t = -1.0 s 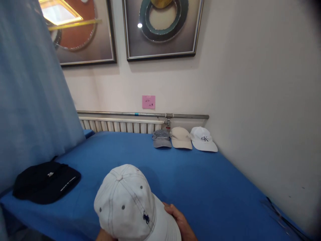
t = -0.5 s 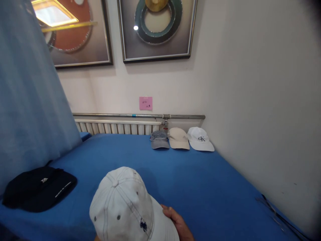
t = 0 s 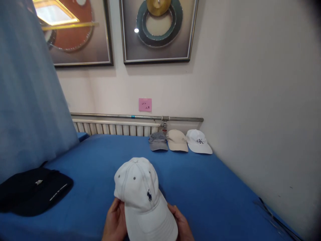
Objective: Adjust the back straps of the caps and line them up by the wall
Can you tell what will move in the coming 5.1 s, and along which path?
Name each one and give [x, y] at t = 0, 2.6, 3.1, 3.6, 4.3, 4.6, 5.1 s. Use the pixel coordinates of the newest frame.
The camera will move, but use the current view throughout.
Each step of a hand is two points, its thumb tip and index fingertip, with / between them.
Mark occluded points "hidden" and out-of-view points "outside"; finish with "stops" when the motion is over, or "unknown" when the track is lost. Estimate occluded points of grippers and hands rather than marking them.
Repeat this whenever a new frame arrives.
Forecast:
white cap with navy polo logo: [142, 199] [148, 208] [147, 209] [146, 210] [145, 220] [147, 225] [148, 224]
left hand: [118, 193]/[126, 189] [133, 197]/[140, 188] [132, 199]/[138, 189] unknown
right hand: [166, 202]/[156, 204] [173, 193]/[166, 192] [170, 195]/[163, 194] [170, 196]/[163, 194] [169, 196]/[166, 195] stops

